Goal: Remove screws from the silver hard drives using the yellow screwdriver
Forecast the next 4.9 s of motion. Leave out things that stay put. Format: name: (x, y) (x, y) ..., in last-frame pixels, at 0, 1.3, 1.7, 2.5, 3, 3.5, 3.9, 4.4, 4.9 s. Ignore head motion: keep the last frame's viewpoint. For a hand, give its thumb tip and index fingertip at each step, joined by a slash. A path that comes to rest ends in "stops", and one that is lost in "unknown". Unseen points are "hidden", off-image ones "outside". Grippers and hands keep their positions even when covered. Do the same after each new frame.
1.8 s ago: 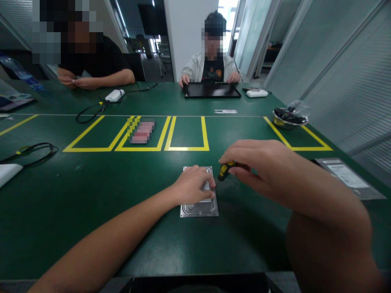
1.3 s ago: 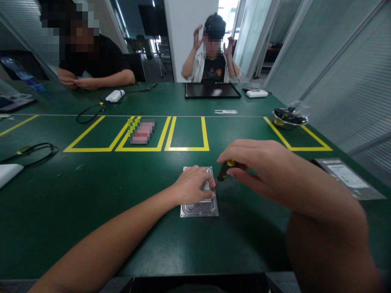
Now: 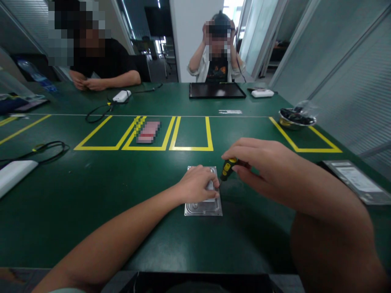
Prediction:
right hand: (238, 164)/(226, 168) (235, 165)/(230, 167) (235, 166)/(227, 170) (234, 168)/(225, 168) (240, 166)/(226, 169) (239, 164)/(230, 168) (231, 166)/(235, 166) (233, 165)/(229, 167) (233, 163)/(226, 167)

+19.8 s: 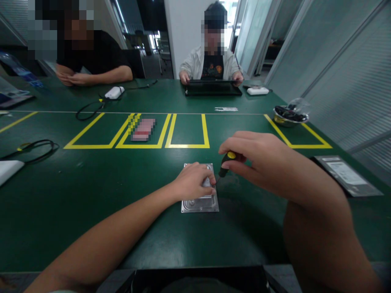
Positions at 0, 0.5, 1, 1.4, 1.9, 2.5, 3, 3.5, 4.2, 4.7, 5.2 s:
yellow and black screwdriver: (225, 167) (222, 166) (223, 166) (223, 166) (224, 166) (225, 166) (225, 165) (231, 158) (227, 153) (223, 156) (223, 152)
right hand: (229, 161)/(225, 160) (233, 160)/(225, 161) (232, 160)/(226, 162) (230, 159)/(224, 162) (229, 159)/(222, 161) (229, 162)/(222, 161) (230, 161)/(224, 161) (234, 155)/(233, 156) (232, 152)/(232, 152) (228, 155)/(224, 154) (229, 162)/(225, 163)

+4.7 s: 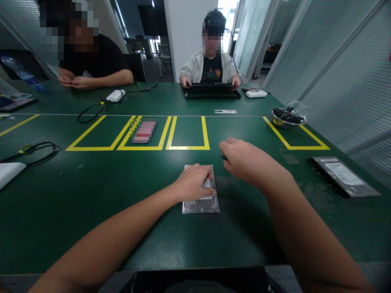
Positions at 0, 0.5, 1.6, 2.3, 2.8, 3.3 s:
yellow and black screwdriver: (224, 157) (224, 153) (231, 163) stops
left hand: (214, 192)/(211, 181) (214, 192)/(210, 181) (215, 192)/(211, 181) (187, 176)/(194, 177) (179, 164)/(178, 163) (181, 163)/(181, 162)
right hand: (228, 157)/(225, 156) (230, 163)/(226, 165) (226, 172)/(227, 158) (226, 173)/(227, 160) (227, 174)/(227, 160) (232, 175)/(232, 165)

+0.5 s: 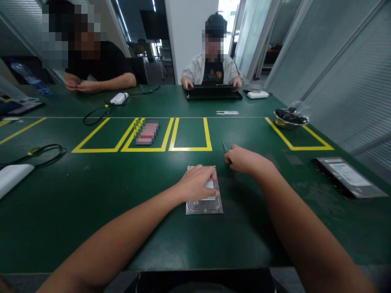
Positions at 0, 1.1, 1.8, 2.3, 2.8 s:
yellow and black screwdriver: (227, 154) (234, 163) stops
left hand: (218, 193)/(213, 182) (218, 193)/(214, 182) (191, 176)/(198, 178) (182, 165)/(181, 164) (184, 164)/(184, 163)
right hand: (232, 164)/(228, 165) (229, 173)/(229, 159) (229, 174)/(229, 161) (230, 175)/(230, 161) (235, 175)/(235, 166)

